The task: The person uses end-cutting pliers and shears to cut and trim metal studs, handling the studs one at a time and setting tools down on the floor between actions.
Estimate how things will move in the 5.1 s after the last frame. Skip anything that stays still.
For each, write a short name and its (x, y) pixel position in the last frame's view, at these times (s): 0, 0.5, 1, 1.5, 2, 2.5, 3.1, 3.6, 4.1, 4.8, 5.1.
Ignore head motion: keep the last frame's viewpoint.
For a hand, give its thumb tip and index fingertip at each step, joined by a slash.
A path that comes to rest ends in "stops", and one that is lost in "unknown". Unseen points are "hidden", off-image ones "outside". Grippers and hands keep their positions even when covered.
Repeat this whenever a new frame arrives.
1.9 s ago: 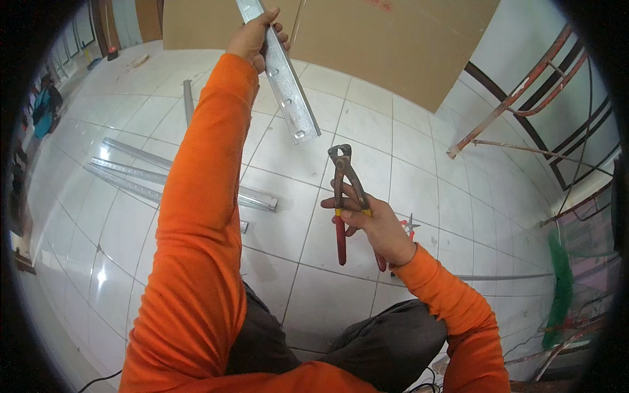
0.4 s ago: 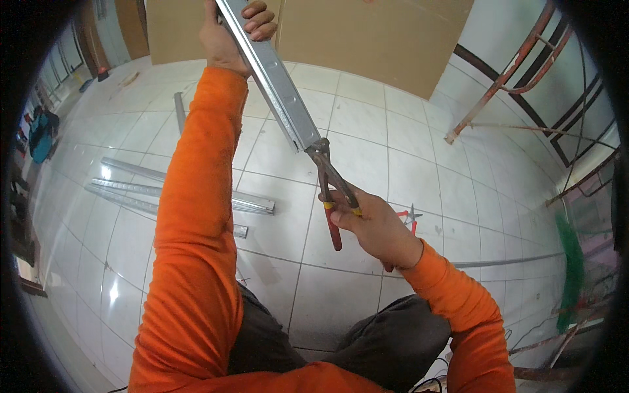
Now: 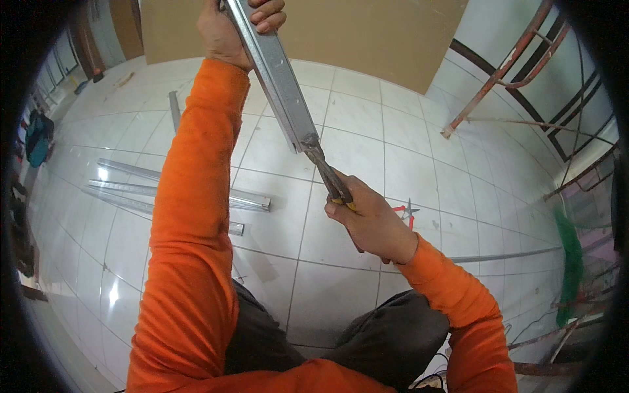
short silver metal stud: (259, 44) (306, 43) (424, 166) (272, 41) (327, 63) (403, 152) (307, 78) (374, 112) (272, 80) (254, 72) (253, 69)
end-cutting pliers with red and yellow handles: (336, 187) (335, 182) (342, 181) (348, 180) (354, 173) (350, 180) (347, 187) (351, 186) (344, 187) (345, 174) (347, 171)
left hand: outside outside (421, 184)/(436, 158) (238, 1)/(276, 4) (354, 53)/(366, 40) (405, 174)/(410, 153) (331, 37)/(321, 48) (405, 133)/(399, 103) (246, 24)/(267, 38) (210, 29)/(234, 39) (206, 26)/(231, 36)
right hand: (332, 206)/(327, 178) (333, 198)/(334, 189) (354, 197)/(350, 188) (346, 194)/(340, 185) (355, 189)/(346, 162) (351, 188)/(353, 187) (349, 200)/(346, 200) (353, 197)/(356, 200) (342, 192)/(344, 193) (340, 182)/(339, 179) (344, 178)/(341, 174)

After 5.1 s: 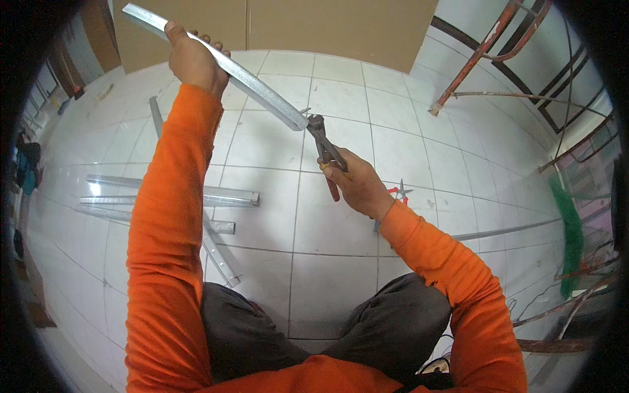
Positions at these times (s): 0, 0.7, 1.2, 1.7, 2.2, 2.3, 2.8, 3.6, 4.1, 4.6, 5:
short silver metal stud: (221, 63) (275, 37) (405, 109) (228, 5) (175, 42) (186, 41) (227, 43) (241, 38) (356, 48) (283, 44) (210, 50)
end-cutting pliers with red and yellow handles: (330, 157) (334, 154) (367, 186) (339, 178) (314, 173) (315, 173) (310, 175) (318, 161) (322, 169) (325, 189) (316, 163)
left hand: (169, 27)/(196, 33) outside (417, 133)/(408, 87) outside (129, 22)/(170, 21) (140, 13)/(177, 15) outside outside (419, 22)/(403, 54) outside (204, 6)/(207, 15)
right hand: (328, 165)/(325, 160) (335, 163)/(335, 156) (360, 188)/(355, 176) (335, 179)/(327, 161) (309, 178)/(302, 169) (312, 184)/(301, 175) (315, 191)/(306, 172) (313, 176)/(313, 166) (324, 181)/(326, 180) (322, 199)/(321, 199) (314, 173)/(311, 175)

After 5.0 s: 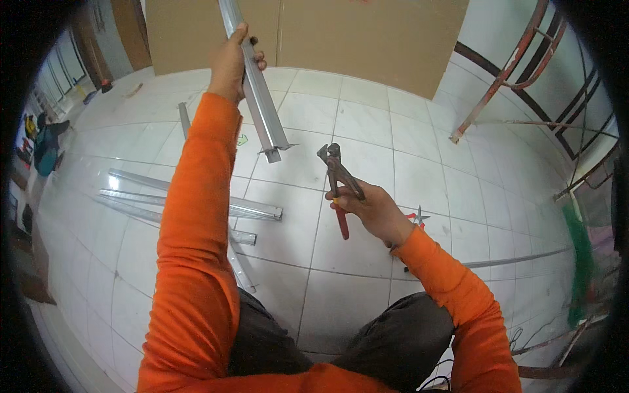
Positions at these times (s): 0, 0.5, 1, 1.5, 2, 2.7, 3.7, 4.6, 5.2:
short silver metal stud: (250, 69) (285, 67) (321, 74) (377, 77) (421, 150) (346, 83) (334, 93) (288, 129) (269, 81)
end-cutting pliers with red and yellow handles: (343, 187) (336, 212) (334, 204) (346, 196) (362, 204) (355, 195) (347, 210) (345, 285) (345, 285)
red-handled metal shears: (419, 218) (419, 218) (419, 218) (419, 218) (419, 218) (419, 218) (419, 218) (406, 211) (414, 222)
left hand: (246, 25)/(247, 33) (290, 13)/(294, 15) (347, 10)/(341, 5) (408, 62)/(399, 34) (415, 166)/(440, 126) (376, 83)/(365, 39) (347, 64)/(343, 56) (299, 92)/(287, 93) (245, 37)/(254, 47)
right hand: (340, 196)/(337, 197) (333, 220)/(323, 210) (330, 212)/(331, 216) (333, 199)/(336, 207) (343, 207)/(343, 205) (344, 199)/(348, 203) (334, 215)/(338, 216) (388, 215)/(402, 217) (410, 228)/(420, 224)

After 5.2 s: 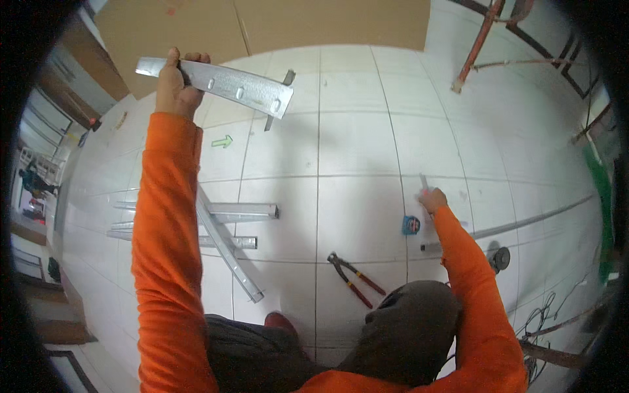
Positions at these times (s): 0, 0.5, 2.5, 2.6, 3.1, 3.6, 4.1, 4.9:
short silver metal stud: (214, 81) (228, 96) (362, 142) (363, 146) (369, 128) (183, 92) (216, 88) (241, 90)
red-handled metal shears: (427, 191) (330, 107) (431, 99) (432, 98) (426, 98) (331, 147) (343, 129) (270, 100)
left hand: (172, 49)/(186, 53) (222, 73)/(227, 72) (398, 126)/(385, 121) (399, 128)/(387, 123) (396, 132)/(381, 122) (122, 74)/(152, 63) (163, 65)/(186, 57) (212, 74)/(226, 66)
right hand: (423, 198)/(434, 193) (323, 141)/(322, 125) (442, 91)/(409, 89) (440, 91)/(406, 88) (420, 90)/(390, 91) (325, 175)/(325, 162) (324, 158)/(324, 147) (269, 147)/(274, 133)

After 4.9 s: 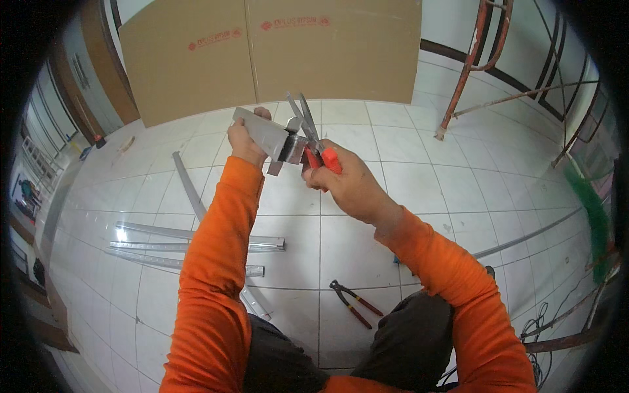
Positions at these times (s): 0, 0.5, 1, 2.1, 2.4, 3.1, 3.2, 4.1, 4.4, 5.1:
short silver metal stud: (265, 135) (267, 125) (277, 120) (276, 130) (276, 133) (264, 130) (257, 132) (254, 114) (286, 141) (306, 154)
red-handled metal shears: (313, 143) (322, 155) (329, 147) (326, 153) (324, 159) (321, 171) (316, 173) (346, 169) (329, 180) (338, 176)
left hand: (243, 117)/(255, 113) (247, 115)/(255, 107) (254, 115)/(262, 108) (253, 110)/(269, 116) (257, 111)/(273, 117) (243, 115)/(255, 117) (240, 113)/(253, 115) (232, 70)/(239, 80) (271, 113)/(279, 123) (293, 128)/(302, 135)
right hand: (309, 175)/(308, 167) (312, 182)/(306, 177) (320, 174)/(316, 168) (318, 180)/(319, 169) (314, 180)/(320, 179) (311, 201)/(306, 191) (310, 202)/(303, 192) (341, 191)/(337, 178) (323, 203)/(318, 188) (329, 192)/(333, 185)

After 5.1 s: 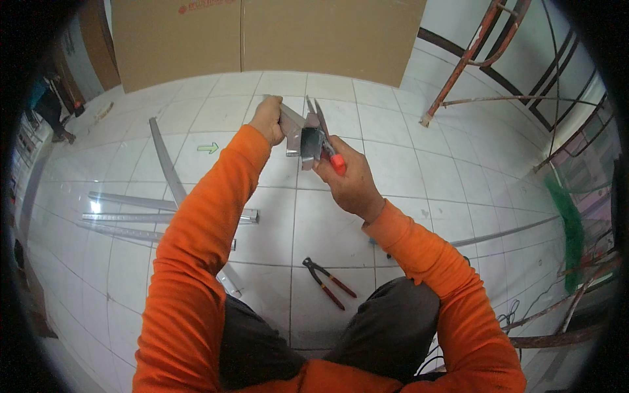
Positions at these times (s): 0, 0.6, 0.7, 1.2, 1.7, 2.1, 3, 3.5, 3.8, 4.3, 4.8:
short silver metal stud: (291, 122) (288, 115) (255, 106) (253, 94) (261, 93) (248, 99) (227, 70) (227, 57) (234, 61) (245, 87) (260, 92)
red-handled metal shears: (326, 145) (346, 134) (332, 127) (342, 130) (351, 128) (344, 137) (335, 131) (341, 131) (349, 131) (394, 85) (321, 80)
left hand: (280, 94)/(288, 102) (257, 95)/(268, 97) (236, 90)/(244, 91) (221, 73)/(225, 79) (227, 70)/(230, 80) (204, 80)/(222, 79) (165, 65)/(205, 46) (164, 56)/(214, 34) (164, 58)/(211, 36) (206, 85)/(222, 81) (223, 92)/(237, 87)
right hand: (315, 161)/(319, 154) (334, 155)/(337, 142) (328, 151)/(334, 137) (334, 147)/(344, 139) (342, 137)/(351, 139) (333, 150)/(335, 148) (322, 147)/(325, 154) (326, 142)/(328, 154) (333, 139)/(332, 153) (368, 91)/(380, 84) (322, 91)/(333, 78)

